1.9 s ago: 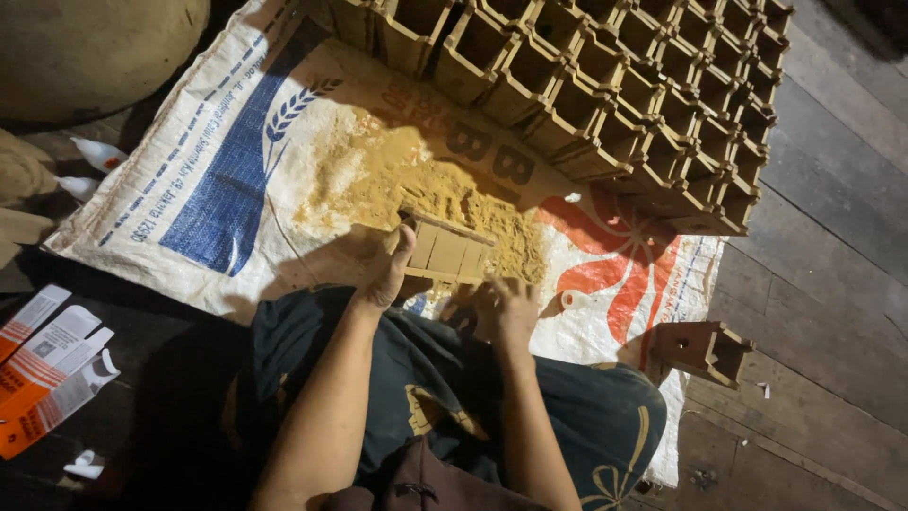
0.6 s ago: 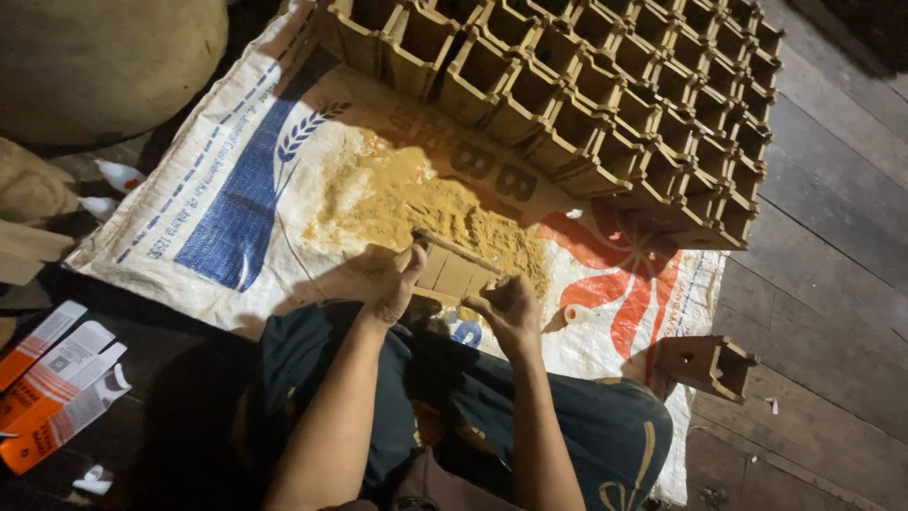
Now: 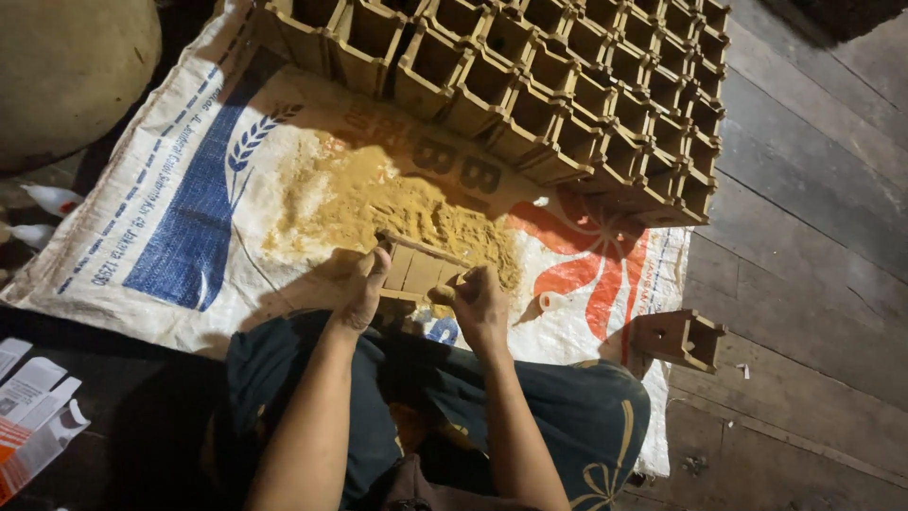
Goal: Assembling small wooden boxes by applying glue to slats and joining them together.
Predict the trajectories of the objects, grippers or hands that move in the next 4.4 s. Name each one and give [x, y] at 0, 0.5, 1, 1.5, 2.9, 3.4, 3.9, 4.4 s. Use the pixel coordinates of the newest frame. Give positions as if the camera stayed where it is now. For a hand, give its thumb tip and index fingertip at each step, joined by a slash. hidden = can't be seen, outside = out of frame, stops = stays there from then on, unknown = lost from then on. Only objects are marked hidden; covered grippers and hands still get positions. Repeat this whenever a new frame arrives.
small wooden box: [420, 271] [403, 255] [406, 258] [414, 266] [425, 274] [419, 269] [389, 245] [401, 251]
left hand: [385, 247]/[386, 238] [389, 224]/[391, 216] [377, 216]/[379, 217] [380, 229]/[388, 225] [382, 247]/[395, 241] [389, 243]/[393, 235] [338, 218]/[352, 210] [348, 224]/[368, 210]
right hand: [434, 285]/[465, 277] [455, 289]/[456, 286] [447, 282]/[451, 280] [427, 290]/[429, 291] [423, 297]/[473, 263] [425, 282]/[471, 259] [452, 292]/[458, 280] [457, 275]/[457, 273]

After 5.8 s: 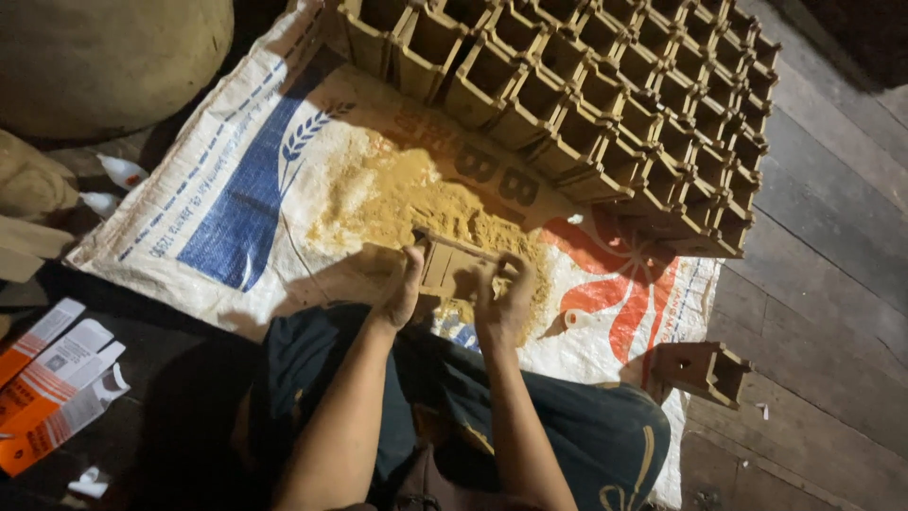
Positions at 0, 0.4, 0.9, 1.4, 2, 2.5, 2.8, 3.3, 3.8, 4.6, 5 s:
small wooden box: [455, 270] [449, 252] [455, 259] [447, 248] [448, 247] [458, 254] [456, 252] [456, 257] [453, 252] [460, 255] [462, 259]
left hand: [422, 230]/[439, 222] [408, 228]/[426, 206] [415, 231]/[429, 218] [403, 234]/[421, 203] [405, 231]/[425, 209] [417, 242]/[436, 228] [414, 227]/[438, 202] [402, 248]/[422, 234] [396, 230]/[422, 211] [416, 239]/[434, 227] [427, 234]/[448, 217]
right hand: [483, 267]/[505, 257] [481, 308]/[487, 306] [440, 278]/[436, 272] [465, 297]/[463, 285] [471, 299]/[477, 303] [425, 285]/[428, 276] [420, 301]/[420, 277] [420, 307]/[420, 292] [479, 319]/[486, 311] [427, 304]/[422, 291] [425, 308]/[428, 287]

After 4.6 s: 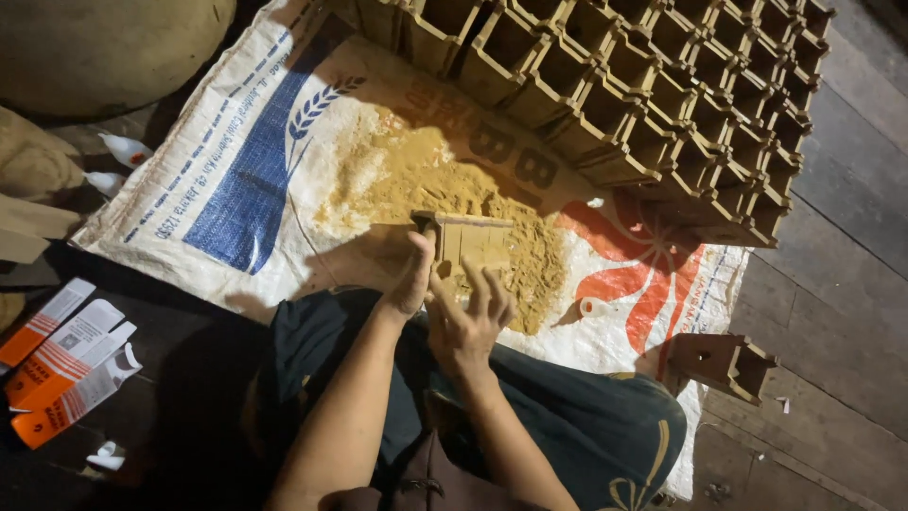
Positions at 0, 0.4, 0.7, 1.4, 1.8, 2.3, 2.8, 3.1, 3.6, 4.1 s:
small wooden box: [470, 243] [471, 248] [470, 250] [471, 252] [474, 253] [475, 267] [476, 270] [479, 271] [479, 267] [480, 253]
left hand: [423, 227]/[442, 213] [434, 222]/[458, 203] [420, 229]/[435, 218] [437, 223]/[462, 205] [432, 227]/[457, 208] [421, 243]/[438, 225] [423, 244]/[442, 230] [425, 240]/[445, 228] [447, 241]/[461, 221] [439, 225]/[465, 209]
right hand: [435, 294]/[429, 281] [432, 298]/[435, 277] [453, 298]/[454, 276] [445, 306]/[454, 272] [496, 310]/[502, 302] [491, 303]/[499, 297] [495, 307]/[517, 288] [504, 286]/[520, 284] [501, 277]/[518, 274] [507, 309]/[519, 311]

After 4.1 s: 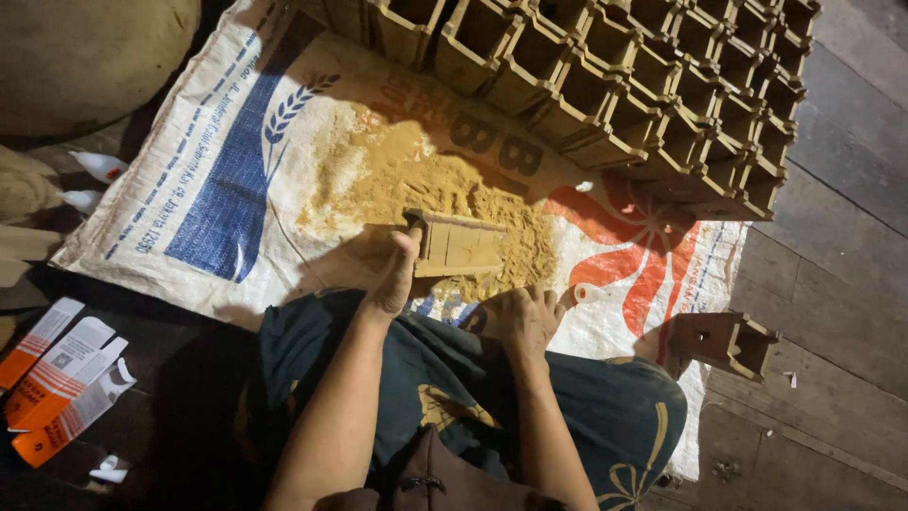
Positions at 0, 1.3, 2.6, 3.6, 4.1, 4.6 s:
small white glue bottle: [585, 292] [585, 292] [585, 292] [554, 287] [457, 294] [442, 297]
left hand: [411, 221]/[443, 202] [418, 226]/[438, 207] [435, 241]/[451, 234] [389, 222]/[420, 196] [386, 219]/[418, 199] [391, 208]/[424, 192]
right hand: [500, 299]/[513, 301] [509, 268]/[509, 268] [435, 272]/[446, 266] [544, 295]/[553, 284] [455, 303]/[468, 286] [449, 302]/[451, 290]

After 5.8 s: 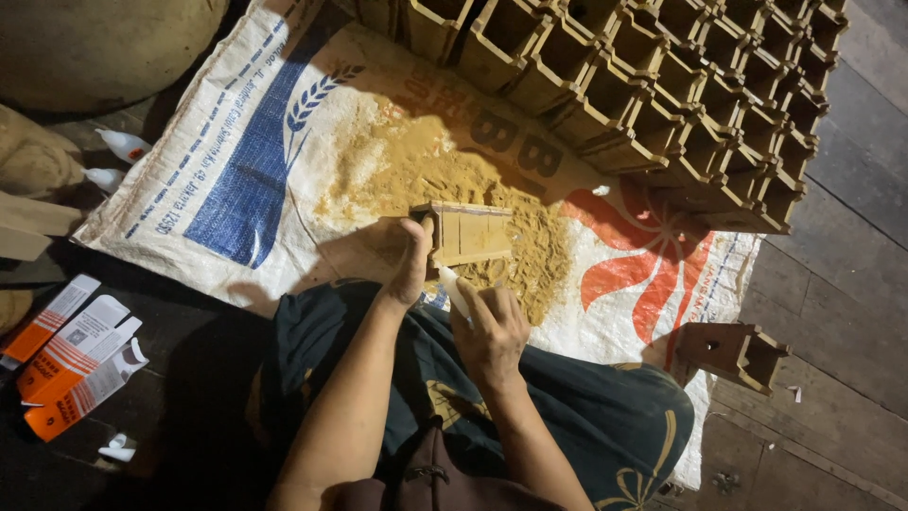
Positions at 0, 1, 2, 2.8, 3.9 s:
small white glue bottle: [454, 291] [470, 292] [490, 289] [504, 287] [534, 285]
left hand: [416, 206]/[448, 192] [411, 205]/[441, 196] [414, 211]/[441, 197] [411, 218]/[442, 202] [410, 219]/[454, 219]
right hand: [458, 296]/[459, 286] [471, 295]/[473, 284] [489, 292]/[492, 281] [502, 293]/[507, 284] [528, 288]/[540, 283]

